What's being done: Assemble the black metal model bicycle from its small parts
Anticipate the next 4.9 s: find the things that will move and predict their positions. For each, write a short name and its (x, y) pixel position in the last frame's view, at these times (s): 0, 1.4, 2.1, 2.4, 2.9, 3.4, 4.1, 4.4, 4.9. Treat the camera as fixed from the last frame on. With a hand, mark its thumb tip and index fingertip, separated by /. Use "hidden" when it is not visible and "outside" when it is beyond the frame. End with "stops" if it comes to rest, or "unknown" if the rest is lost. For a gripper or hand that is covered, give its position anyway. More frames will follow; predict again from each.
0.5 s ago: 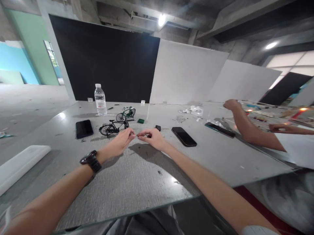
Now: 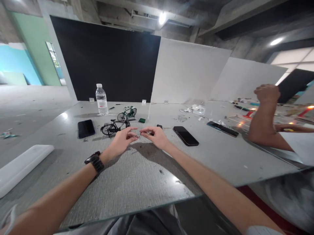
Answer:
tiny silver bicycle part: (138, 134) (137, 133) (138, 134) (139, 137) (138, 136) (138, 135) (136, 134) (133, 130) (134, 134)
left hand: (138, 137)/(138, 129) (138, 136)/(135, 134) (139, 137)/(137, 136) (141, 138)/(138, 139) (142, 137)/(137, 137) (141, 138)/(136, 138) (141, 136)/(135, 136) (136, 131)/(131, 133) (136, 131)/(131, 133)
right hand: (141, 133)/(139, 133) (141, 132)/(139, 132) (140, 135)/(138, 132) (140, 136)/(138, 136) (155, 128)/(155, 124) (161, 126)/(159, 126) (158, 129)/(158, 130) (142, 134)/(142, 136) (136, 138)/(135, 140)

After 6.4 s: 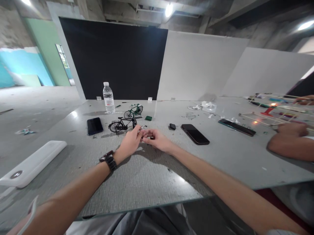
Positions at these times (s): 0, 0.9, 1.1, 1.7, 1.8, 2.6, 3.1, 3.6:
black model bicycle: (122, 125) (122, 125) (122, 125) (126, 122) (125, 124) (127, 121) stops
small black screwdriver: (151, 138) (151, 138) (152, 137) (152, 131) (151, 133) (142, 112) (139, 111) (137, 115)
left hand: (144, 130)/(140, 135) (147, 129)/(143, 135) (145, 130)/(142, 135) (137, 123)/(130, 117) (132, 122)/(125, 115) (127, 122)/(123, 120) stops
right hand: (141, 139)/(140, 137) (142, 138)/(141, 141) (142, 137)/(141, 136) (145, 130)/(147, 132) (144, 131)/(145, 133) (134, 110)/(134, 112) (133, 110)/(134, 112) (132, 114)/(132, 115)

